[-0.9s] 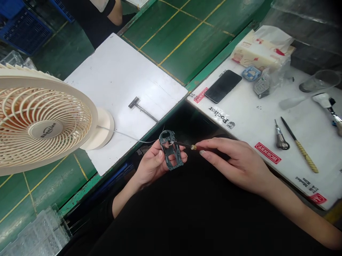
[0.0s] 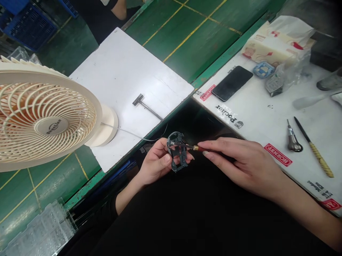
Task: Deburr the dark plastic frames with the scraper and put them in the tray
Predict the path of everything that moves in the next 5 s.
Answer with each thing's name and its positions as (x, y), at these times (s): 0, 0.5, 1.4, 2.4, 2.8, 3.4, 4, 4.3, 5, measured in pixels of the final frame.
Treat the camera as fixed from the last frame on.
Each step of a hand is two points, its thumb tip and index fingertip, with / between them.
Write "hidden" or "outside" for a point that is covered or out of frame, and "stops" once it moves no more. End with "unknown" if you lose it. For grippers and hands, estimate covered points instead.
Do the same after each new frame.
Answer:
dark plastic model car frame: (177, 151) (179, 156) (186, 166) (186, 174) (186, 169) (183, 158) (182, 155) (184, 155) (188, 157)
scraper with red-brown handle: (197, 148) (199, 154) (208, 164) (211, 172) (211, 172) (206, 165) (206, 163) (208, 164) (212, 166)
left hand: (172, 155)/(173, 151) (173, 160)/(176, 154) (182, 174)/(191, 152) (184, 191)/(194, 155) (186, 187)/(192, 153) (186, 175)/(188, 145) (186, 171)/(189, 145) (188, 172)/(184, 136) (191, 175)/(189, 139)
right hand: (209, 153)/(197, 148) (209, 156)/(197, 152) (218, 169)/(203, 165) (223, 175)/(204, 168) (226, 174)/(206, 172) (217, 167)/(201, 164) (215, 167)/(201, 164) (216, 167)/(201, 161) (220, 168)/(205, 164)

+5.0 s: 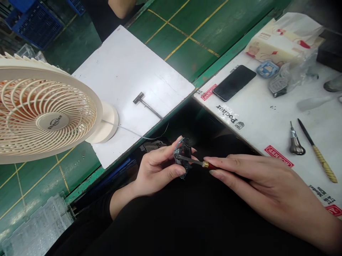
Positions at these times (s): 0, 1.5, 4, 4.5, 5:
dark plastic model car frame: (183, 156) (166, 164) hidden hidden hidden
scraper with red-brown handle: (207, 165) hidden hidden hidden (182, 157)
left hand: (186, 173)/(185, 137) (168, 186)/(164, 143) unknown

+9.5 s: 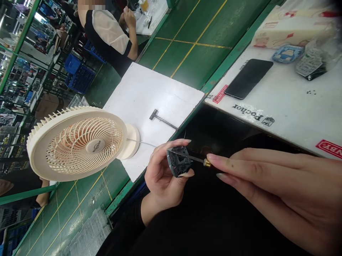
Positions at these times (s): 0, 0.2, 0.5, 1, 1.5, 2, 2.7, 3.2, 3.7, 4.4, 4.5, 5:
dark plastic model car frame: (179, 161) (180, 161) (182, 159) (186, 144) (205, 144) (206, 157) (215, 158) (209, 156) (211, 159) (209, 163) stops
scraper with red-brown handle: (207, 163) (208, 161) (213, 160) outside (315, 115) stops
left hand: (194, 174)/(171, 147) (195, 172)/(173, 145) (195, 169)/(174, 144) (184, 140)/(184, 135) (202, 139)/(205, 130) (210, 158)/(206, 144) (220, 161)/(215, 147) (210, 149)/(209, 145) (216, 156)/(211, 149) (215, 161)/(210, 152) (217, 163)/(212, 154) (213, 157)/(212, 153)
right hand: (234, 173)/(210, 164) (231, 173)/(205, 162) (230, 171)/(204, 158) (340, 124)/(324, 115) (288, 125)/(285, 119) (208, 148)/(215, 156) (220, 150)/(233, 161) (218, 141)/(222, 156) (214, 164)/(214, 164) (222, 158)/(214, 162) (218, 160)/(215, 162) (214, 166)/(214, 160)

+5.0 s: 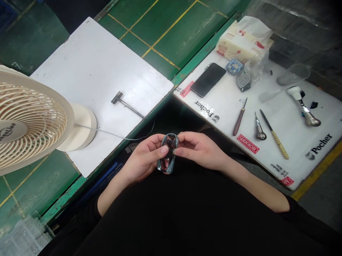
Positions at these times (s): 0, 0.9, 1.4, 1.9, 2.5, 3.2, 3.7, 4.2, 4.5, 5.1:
dark plastic model car frame: (168, 153) (169, 147) (166, 147) (167, 148) (169, 148) (173, 150) (171, 146) (173, 145) (174, 151) (172, 148)
left hand: (171, 147)/(172, 143) (170, 155)/(165, 144) (170, 157)/(162, 146) (170, 158)/(161, 149) (168, 157)/(162, 143) (166, 146)/(168, 141) (169, 153)/(166, 140) (178, 161)/(168, 144) (181, 166)/(165, 160) (177, 159)/(174, 146)
right hand: (171, 155)/(173, 150) (175, 152)/(174, 151) (174, 153)/(171, 151) (174, 154)/(171, 153) (177, 145)/(176, 147) (177, 131)/(178, 140) (175, 130)/(175, 138) (171, 140)/(171, 139) (172, 145)/(173, 145) (176, 140)/(174, 141)

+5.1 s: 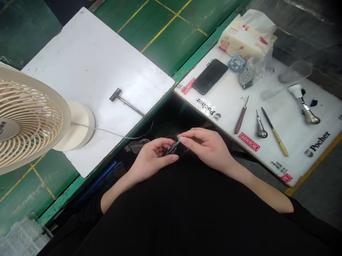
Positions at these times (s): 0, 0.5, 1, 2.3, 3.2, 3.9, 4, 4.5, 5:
dark plastic model car frame: (174, 147) (170, 146) (171, 148) (175, 143) (179, 157) (182, 163) (183, 162) (183, 163) (178, 141)
left hand: (180, 159)/(176, 145) (175, 153)/(168, 143) (175, 155)/(166, 151) (172, 150)/(173, 140) (180, 179)/(173, 162) (178, 180)/(173, 167) (179, 181)/(170, 169) (177, 177)/(177, 159) (179, 157)/(180, 138)
right hand: (179, 139)/(176, 140) (178, 148)/(175, 148) (179, 155)/(174, 156) (182, 135)/(182, 139) (186, 171)/(188, 183) (189, 179)/(194, 194) (190, 179)/(191, 196) (188, 179)/(191, 194) (185, 126)/(185, 132)

